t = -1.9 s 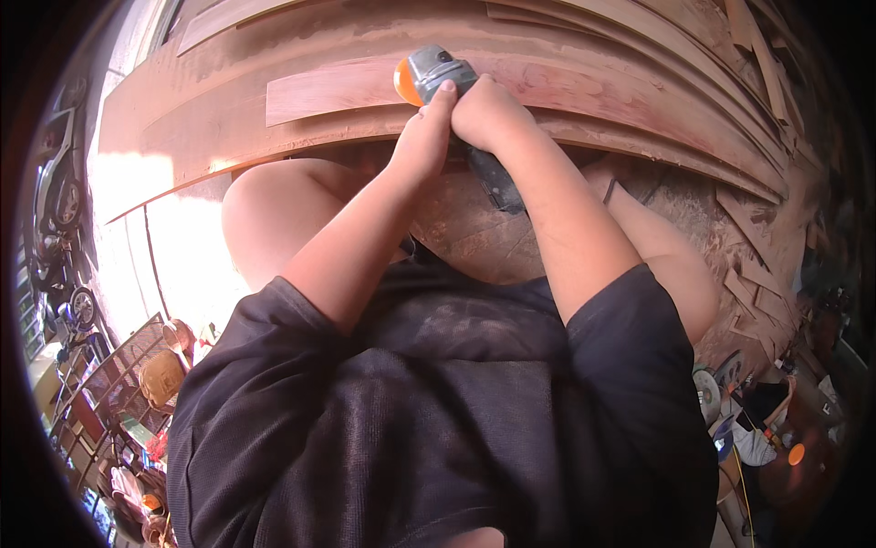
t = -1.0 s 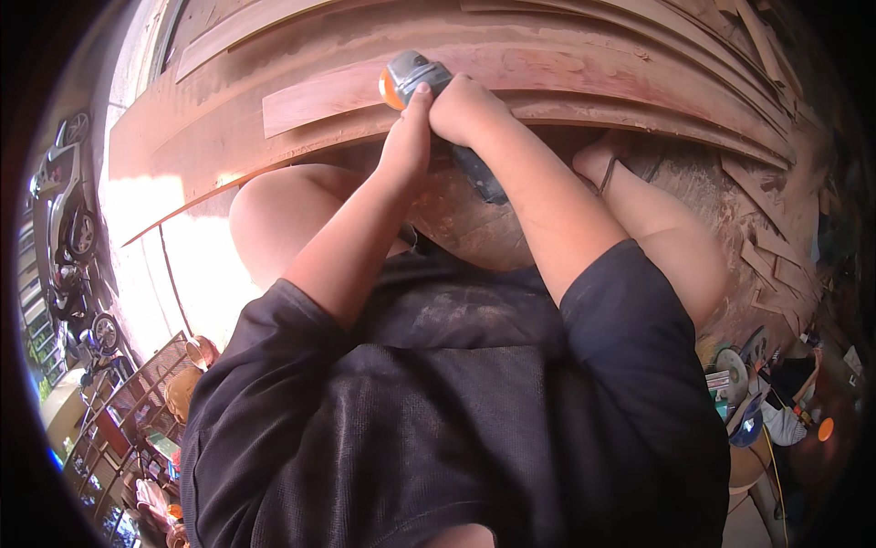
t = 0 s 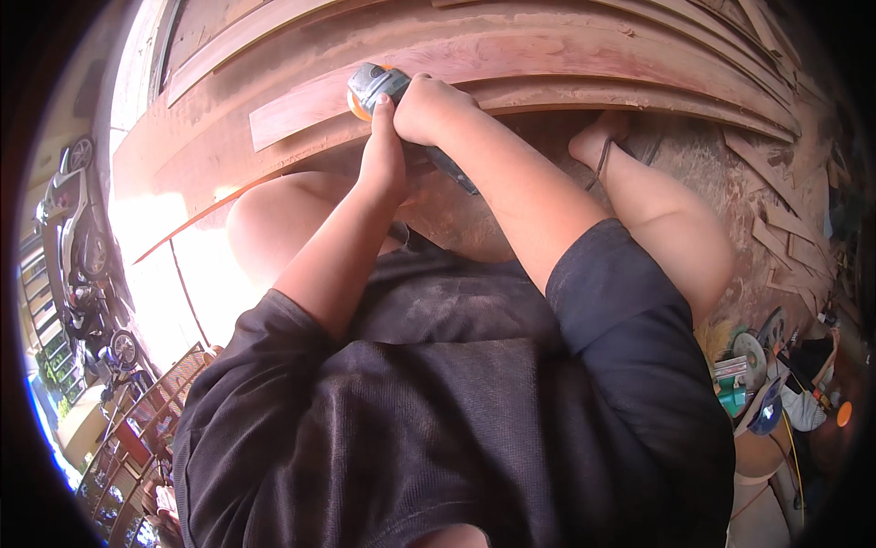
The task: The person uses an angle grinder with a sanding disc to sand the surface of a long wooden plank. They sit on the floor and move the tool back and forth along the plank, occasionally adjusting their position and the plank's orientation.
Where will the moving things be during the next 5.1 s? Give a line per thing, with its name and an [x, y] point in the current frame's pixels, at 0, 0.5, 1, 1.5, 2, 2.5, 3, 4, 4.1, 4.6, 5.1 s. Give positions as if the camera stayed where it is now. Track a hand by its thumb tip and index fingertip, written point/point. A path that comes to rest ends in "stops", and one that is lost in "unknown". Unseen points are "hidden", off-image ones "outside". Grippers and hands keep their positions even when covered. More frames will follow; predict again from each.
angle grinder with orange sanding disc: [394, 93] [552, 114] [399, 82] [527, 95] [455, 81] [494, 114] [486, 96] [551, 120] [559, 123] [490, 99] [488, 118]
left hand: [388, 96]/[424, 103] [540, 59]/[545, 86] [400, 79]/[431, 92] [513, 44]/[521, 69] [438, 72]/[470, 92] [469, 70]/[494, 90] [474, 82]/[497, 104] [542, 76]/[550, 108] [547, 75]/[552, 104] [472, 79]/[498, 106] [464, 70]/[485, 95]
right hand: [400, 112]/[429, 96] [528, 74]/[550, 87] [397, 102]/[431, 83] [504, 61]/[523, 72] [445, 92]/[477, 79] [463, 90]/[497, 90] [476, 101]/[500, 100] [516, 95]/[546, 102] [524, 92]/[554, 100] [474, 99]/[504, 93] [466, 89]/[497, 86]

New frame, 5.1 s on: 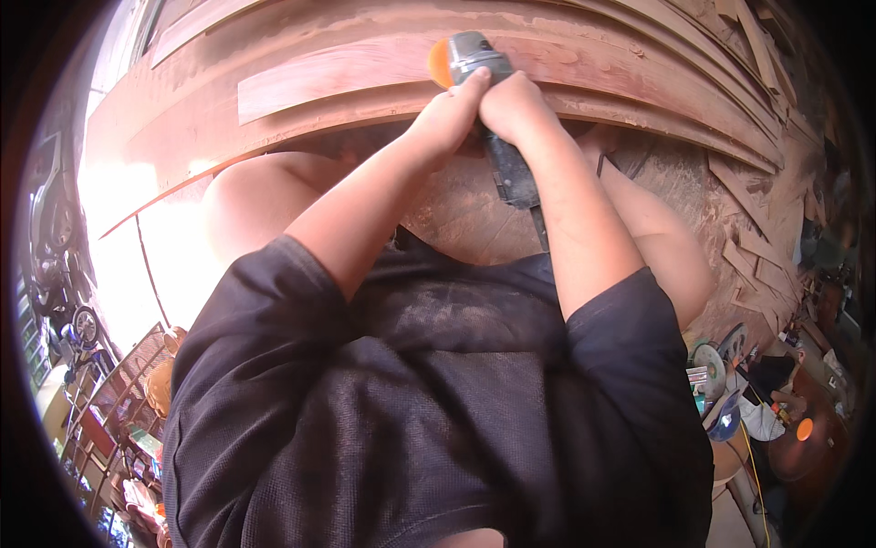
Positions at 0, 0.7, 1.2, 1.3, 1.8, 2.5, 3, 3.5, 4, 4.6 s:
angle grinder with orange sanding disc: [493, 121] [552, 128] [469, 62] [523, 77] [445, 50] [547, 110] [438, 55] [533, 118] [512, 113] [415, 82]
left hand: [481, 69]/[492, 96] [558, 74]/[551, 103] [459, 61]/[466, 85] [516, 58]/[521, 88] [435, 45]/[454, 70] [555, 56]/[547, 84] [426, 55]/[442, 80] [530, 64]/[526, 93] [502, 71]/[509, 105] [400, 83]/[430, 110]
right hand: [476, 88]/[504, 89] [531, 87]/[551, 99] [468, 71]/[488, 76] [512, 71]/[528, 81] [438, 62]/[457, 70] [539, 71]/[547, 85] [429, 70]/[454, 68] [519, 79]/[532, 89] [495, 88]/[518, 93] [412, 103]/[443, 88]

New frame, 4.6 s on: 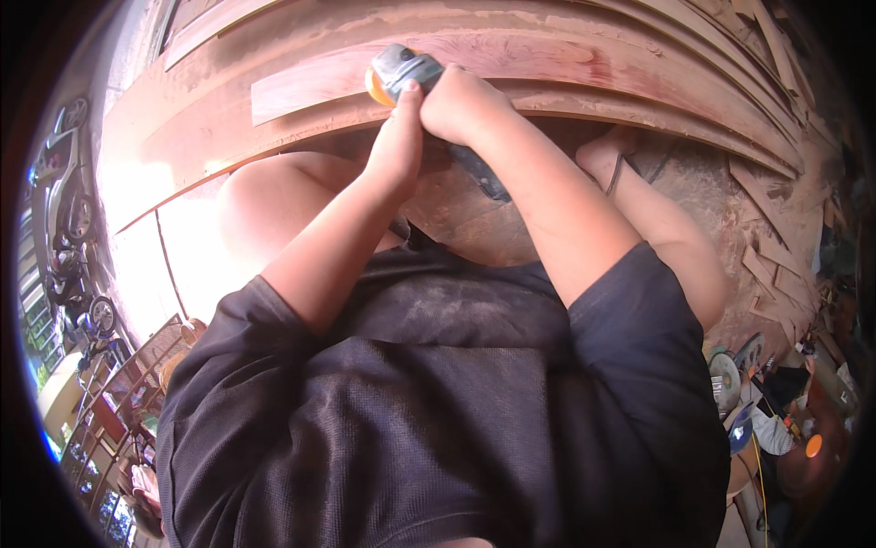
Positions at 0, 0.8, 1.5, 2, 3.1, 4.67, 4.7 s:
angle grinder with orange sanding disc: [426, 82] [511, 116] [631, 136] [507, 57] [565, 65] [585, 76] [574, 74]
left hand: [410, 83]/[443, 109] [501, 74]/[508, 110] [648, 96]/[631, 114] [496, 57]/[510, 74] [560, 59]/[563, 83] [588, 67]/[587, 91] [568, 66]/[573, 88]
right hand: [422, 103]/[455, 87] [494, 89]/[526, 91] [630, 102]/[630, 114] [512, 69]/[533, 72] [560, 74]/[573, 81] [584, 83]/[592, 87] [571, 84]/[583, 86]

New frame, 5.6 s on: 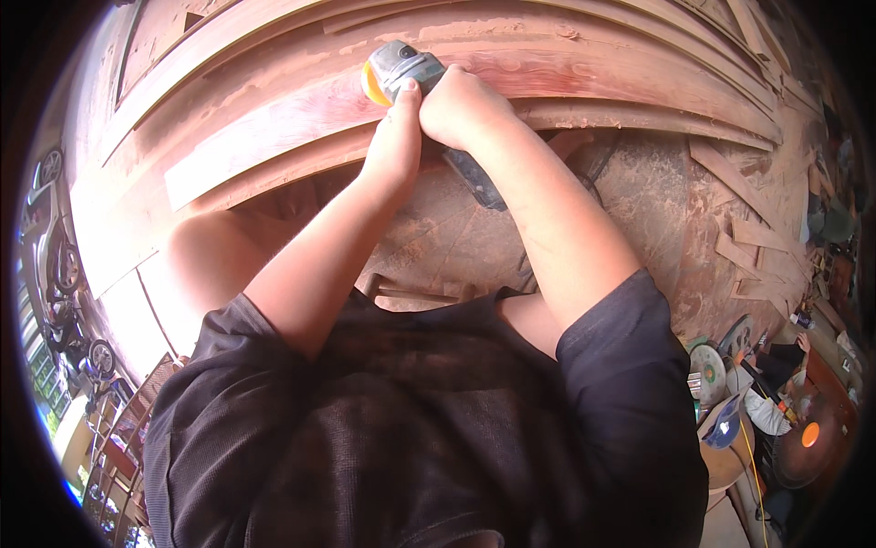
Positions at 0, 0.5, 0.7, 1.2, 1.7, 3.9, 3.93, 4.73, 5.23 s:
angle grinder with orange sanding disc: [426, 82] [582, 130] [518, 124] [564, 131] [457, 115] [483, 189] [486, 182] [296, 151] [446, 143]
left hand: [404, 85]/[432, 95] [594, 78]/[580, 101] [505, 70]/[514, 99] [560, 79]/[555, 102] [441, 111]/[461, 136] [434, 292]/[421, 221] [408, 270]/[396, 209] [161, 139]/[163, 134] [158, 169]/[148, 160]
right hand: [426, 100]/[459, 91] [579, 90]/[578, 103] [502, 85]/[511, 98] [547, 88]/[556, 97] [453, 125]/[478, 123] [493, 162]/[478, 137] [492, 151]/[481, 133] [281, 171]/[320, 141] [410, 120]/[438, 113]

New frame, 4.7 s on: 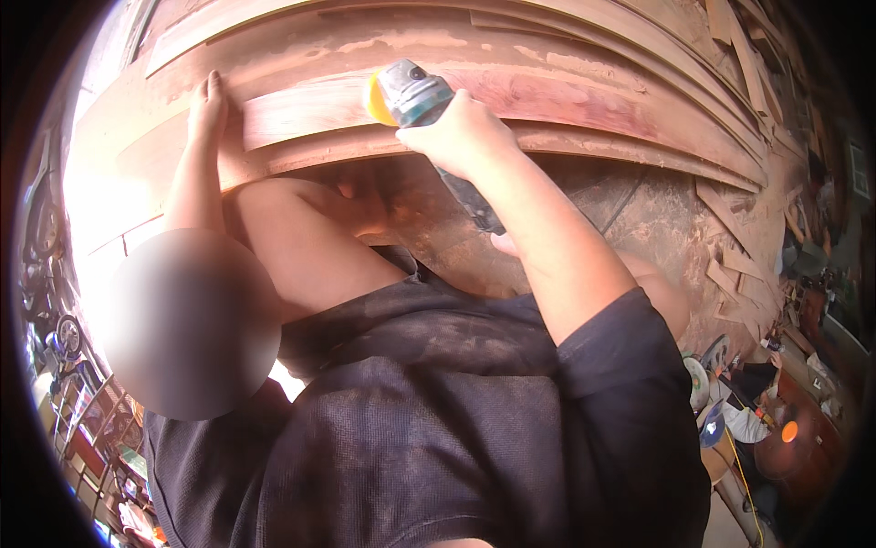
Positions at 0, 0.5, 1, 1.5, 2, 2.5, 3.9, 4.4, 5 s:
angle grinder with orange sanding disc: [435, 121] [571, 156] [539, 168] [492, 148] [588, 170] [445, 123] [603, 144] [454, 115] [567, 136]
long reddish wooden plank: [487, 89] [487, 89] [487, 89] [487, 89] [487, 89] [487, 89] [454, 84] [478, 74] [467, 90]
left hand: [222, 71]/[220, 69] [208, 104]/[196, 92] [200, 108]/[194, 94] [201, 105]/[194, 93] [202, 107]/[197, 93] [205, 105]/[195, 95] [240, 132]/[225, 104] stops
right hand: [421, 135]/[457, 120] [551, 128]/[563, 129] [504, 159]/[527, 148] [458, 138]/[481, 134] [561, 145]/[572, 139] [428, 127]/[462, 112] [581, 113]/[588, 120] [432, 125]/[469, 106] [540, 103]/[555, 113]

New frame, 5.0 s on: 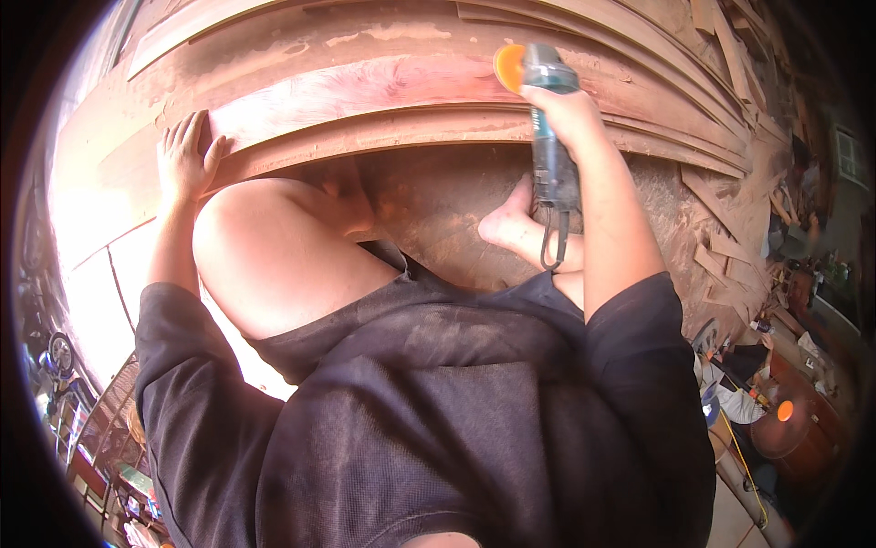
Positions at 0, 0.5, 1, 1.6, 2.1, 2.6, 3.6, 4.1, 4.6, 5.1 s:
angle grinder with orange sanding disc: [549, 123] [522, 118] [509, 123] [584, 141] [454, 130] [585, 156] [573, 152] [521, 131] [598, 144] [572, 130]
long reddish wooden plank: [452, 79] [431, 82] [433, 79] [453, 77] [481, 77] [447, 81] [446, 81] [541, 76] [511, 81] [525, 78]
left hand: [218, 136]/[201, 110] [255, 140]/[241, 88] [295, 133]/[292, 68] [297, 131]/[293, 68] [290, 136]/[291, 67] [295, 134]/[294, 65] [291, 136]/[288, 63] [287, 138]/[280, 67] [290, 138]/[279, 68] [291, 138]/[273, 71]
right hand: [521, 92]/[537, 101] [489, 100]/[507, 96] [479, 99]/[498, 98] [564, 111]/[572, 116] [438, 137]/[467, 123] [566, 126]/[572, 126] [551, 117]/[560, 119] [501, 136]/[522, 122] [583, 112]/[590, 117] [553, 111]/[563, 111]

